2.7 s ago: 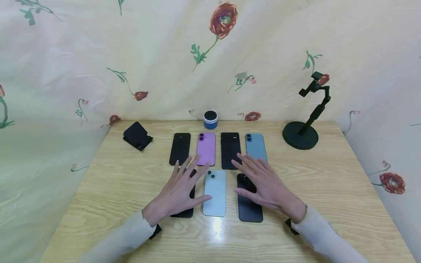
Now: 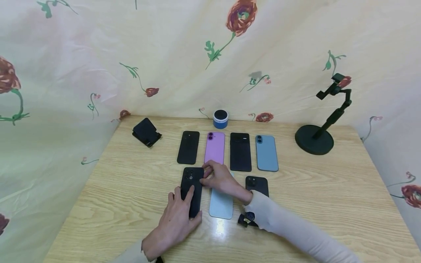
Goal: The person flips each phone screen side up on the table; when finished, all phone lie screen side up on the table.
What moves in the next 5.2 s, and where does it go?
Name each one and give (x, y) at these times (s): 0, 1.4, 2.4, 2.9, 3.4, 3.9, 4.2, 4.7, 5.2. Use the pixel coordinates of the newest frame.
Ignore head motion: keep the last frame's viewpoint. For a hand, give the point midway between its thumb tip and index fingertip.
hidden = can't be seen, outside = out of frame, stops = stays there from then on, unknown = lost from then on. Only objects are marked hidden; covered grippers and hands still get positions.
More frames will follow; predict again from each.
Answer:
left hand: (204, 199) (201, 193) (191, 188) (188, 189) (188, 190) (189, 190) (189, 189) (194, 186) (211, 189)
right hand: (208, 174) (207, 174) (205, 177) (205, 178) (206, 178) (208, 178) (208, 178) (213, 179) (228, 177)

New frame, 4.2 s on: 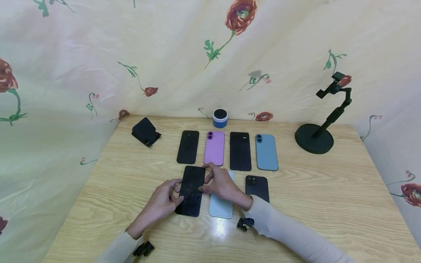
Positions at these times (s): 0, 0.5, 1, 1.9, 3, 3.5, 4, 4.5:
left hand: (189, 189) (194, 186) (210, 188) (233, 202) (238, 205) stops
right hand: (208, 178) (212, 178) (228, 177) (241, 179) stops

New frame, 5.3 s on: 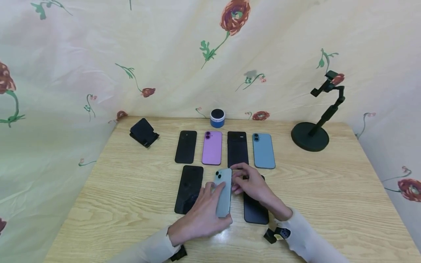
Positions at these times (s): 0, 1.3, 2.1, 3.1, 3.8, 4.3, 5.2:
left hand: (235, 198) (227, 192) (220, 190) (219, 192) (219, 192) (223, 189) (250, 194)
right hand: (239, 173) (233, 179) (234, 181) (234, 182) (235, 181) (238, 179) (258, 179)

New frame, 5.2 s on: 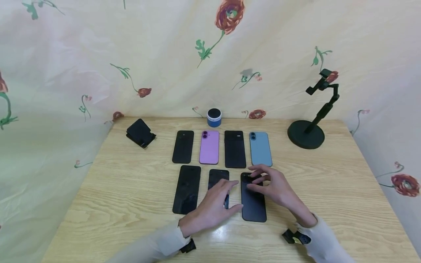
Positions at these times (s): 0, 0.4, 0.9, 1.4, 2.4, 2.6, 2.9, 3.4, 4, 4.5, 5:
left hand: (247, 193) (258, 199) (268, 206) (271, 209) (271, 208) (271, 207) (271, 205) (271, 203) (269, 199) (265, 196) (258, 192)
right hand: (256, 177) (264, 178) (269, 175) (268, 175) (268, 176) (269, 175) (269, 173) (270, 172) (269, 172) (264, 175) (261, 181)

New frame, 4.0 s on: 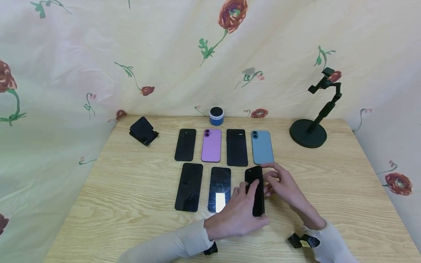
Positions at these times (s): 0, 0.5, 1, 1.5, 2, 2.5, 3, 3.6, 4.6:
left hand: (270, 197) (266, 194) (260, 190) (255, 187) (250, 186) (250, 189) (250, 190) (250, 188) (218, 161)
right hand: (270, 171) (265, 174) (262, 179) (262, 179) (263, 181) (265, 182) (266, 182) (266, 181) (238, 160)

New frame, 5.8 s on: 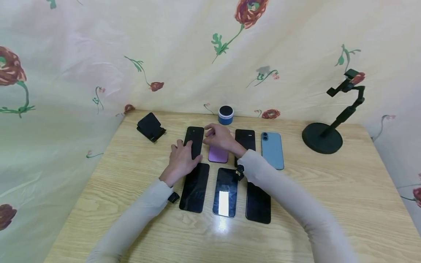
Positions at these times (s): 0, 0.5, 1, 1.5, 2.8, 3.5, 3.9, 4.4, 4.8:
left hand: (203, 148) (205, 146) (205, 146) (204, 146) (205, 138) (198, 136) (193, 141) (191, 143) (191, 144)

